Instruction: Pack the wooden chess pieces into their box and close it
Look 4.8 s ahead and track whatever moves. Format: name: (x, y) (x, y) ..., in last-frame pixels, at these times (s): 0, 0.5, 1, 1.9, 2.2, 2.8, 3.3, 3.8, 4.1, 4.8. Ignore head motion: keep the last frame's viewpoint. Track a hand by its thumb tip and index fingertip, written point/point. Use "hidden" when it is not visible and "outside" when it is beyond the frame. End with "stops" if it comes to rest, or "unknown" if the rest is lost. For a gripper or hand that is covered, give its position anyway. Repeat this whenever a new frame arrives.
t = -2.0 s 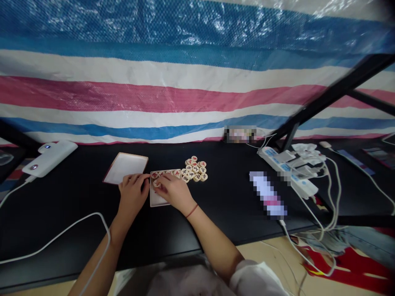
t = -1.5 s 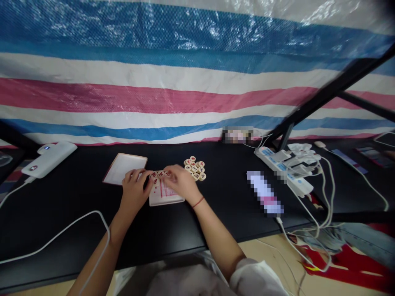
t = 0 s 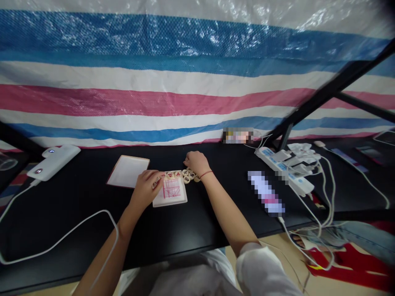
round wooden chess piece: (187, 161) (162, 172) (158, 175) (161, 186) hidden hidden hidden hidden hidden hidden
round wooden chess piece: hidden (166, 169) (177, 165) (178, 165) (177, 167) (174, 173) (168, 181) (166, 183) stops
left hand: (162, 178)/(165, 175) (162, 179)/(163, 169) (160, 177)/(161, 170) (166, 183)/(167, 184) (169, 188)/(170, 191) (169, 185)/(167, 173) (167, 190)/(165, 171) (160, 186)/(163, 172) (159, 184)/(163, 172) (169, 184)/(169, 167)
right hand: (186, 161)/(187, 160) (161, 176)/(160, 170) (173, 168)/(172, 163) (174, 167)/(173, 163) (172, 170)/(172, 164) (174, 179)/(171, 173) (170, 186)/(170, 185) (168, 186)/(167, 182) (169, 185)/(166, 181) (193, 156)/(194, 154)

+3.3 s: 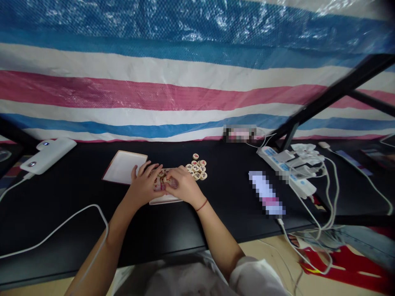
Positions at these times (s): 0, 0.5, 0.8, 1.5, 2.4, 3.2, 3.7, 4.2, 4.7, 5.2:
round wooden chess piece: (196, 156) (196, 156) (196, 156) (196, 155) (195, 157) (194, 156) (182, 158) (167, 172) (159, 173) hidden
round wooden chess piece: hidden hidden hidden hidden hidden hidden hidden (175, 170) (182, 166) (183, 166)
left hand: (164, 188)/(163, 168) (158, 183)/(161, 169) (156, 182)/(161, 169) (166, 182)/(168, 164) (164, 181)/(166, 168) (164, 181)/(166, 168) (169, 179)/(169, 163) (168, 175)/(169, 170) (165, 174)/(164, 172) (171, 183)/(170, 186)
right hand: (168, 184)/(168, 183) (165, 184)/(164, 179) (167, 182)/(164, 178) (193, 154)/(193, 151) (192, 163)/(193, 162) (193, 160)/(191, 157) (182, 160)/(181, 156) (171, 174)/(172, 167) (180, 167)/(179, 164) (180, 167)/(179, 164)

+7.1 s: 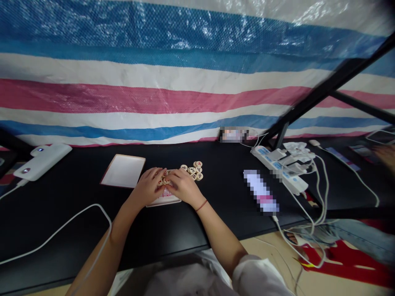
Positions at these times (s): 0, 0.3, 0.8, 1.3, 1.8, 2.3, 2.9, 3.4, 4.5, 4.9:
round wooden chess piece: (199, 164) (199, 164) (199, 163) (197, 161) (171, 172) (171, 183) hidden hidden hidden hidden
round wooden chess piece: hidden hidden hidden hidden hidden (185, 166) (172, 180) (170, 177) stops
left hand: (164, 184)/(167, 170) (165, 185)/(167, 169) (167, 184)/(170, 172) (166, 183)/(169, 171) (168, 179)/(170, 170) (172, 185)/(171, 186) (168, 185)/(168, 171) (165, 183)/(167, 170) (161, 183)/(163, 170) (164, 182)/(161, 166)
right hand: (167, 184)/(166, 182) (171, 181)/(167, 178) (196, 161)/(200, 159) (195, 162)/(195, 160) (167, 178)/(169, 169) (184, 165)/(185, 163) (175, 184)/(172, 184) (189, 168)/(186, 166) (178, 167)/(182, 166) (179, 165)/(179, 163)

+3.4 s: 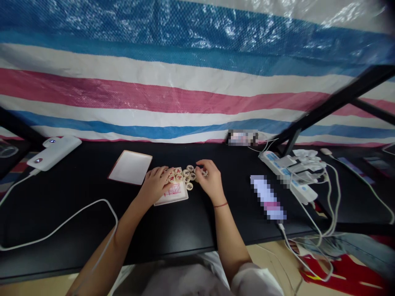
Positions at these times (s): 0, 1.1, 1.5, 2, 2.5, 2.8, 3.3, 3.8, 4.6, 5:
round wooden chess piece: hidden hidden (186, 163) (155, 186) (154, 190) (155, 190) (154, 190) hidden hidden hidden
round wooden chess piece: hidden hidden hidden (161, 183) (172, 176) (169, 180) (165, 185) (162, 188) (154, 190) (152, 188)
left hand: (170, 182)/(173, 169) (166, 182)/(169, 169) (169, 181)/(168, 165) (158, 190)/(158, 183) (157, 193)/(157, 187) (158, 194)/(158, 187) (155, 191)/(156, 188) (153, 188)/(155, 186) (147, 182)/(150, 180) (144, 186)/(147, 184)
right hand: (196, 169)/(193, 166) (184, 166)/(188, 166) (186, 164)/(185, 163) (156, 189)/(157, 181) (167, 181)/(167, 178) (165, 185)/(165, 181) (162, 189)/(160, 187) (164, 191)/(157, 188) (157, 194)/(155, 191) (157, 192)/(154, 188)

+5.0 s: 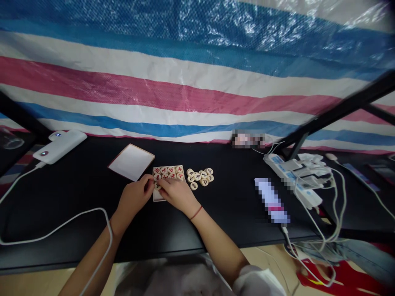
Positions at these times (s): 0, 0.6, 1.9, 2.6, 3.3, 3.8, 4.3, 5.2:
shallow white chess box: (169, 183) (171, 182) (182, 177) stops
round wooden chess piece: hidden hidden (200, 166) (175, 175) (164, 172) (174, 185) hidden hidden
round wooden chess piece: hidden hidden hidden (181, 173) (187, 170) (188, 170) (186, 174) (179, 179)
left hand: (150, 183)/(151, 182) (157, 185)/(157, 175) (170, 182)/(174, 175) (176, 179)/(177, 171) (165, 176)/(167, 172) (174, 186)/(175, 185) (176, 183)/(178, 182) (173, 182)/(174, 180)
right hand: (162, 190)/(159, 186) (191, 173)/(189, 169) (201, 168)/(198, 162) (179, 179)/(178, 170) (185, 174)/(185, 169) (187, 174)/(186, 168) (185, 179)/(184, 173) (179, 183)/(176, 178)

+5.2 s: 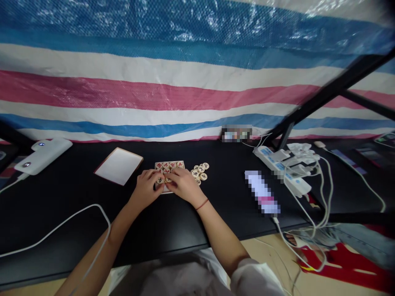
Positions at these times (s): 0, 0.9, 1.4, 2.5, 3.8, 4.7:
round wooden chess piece: (206, 165) (206, 166) (206, 166) (174, 172) (170, 180) hidden
left hand: (162, 182)/(163, 180) (162, 182)/(165, 178) (162, 181)/(165, 176) (170, 178)/(173, 169) (169, 180)/(170, 178) (167, 181)/(171, 178)
right hand: (168, 183)/(165, 178) (198, 165)/(191, 163) (209, 172)/(201, 163) (170, 178)/(172, 170) (178, 180)/(178, 182) (179, 181)/(176, 180)

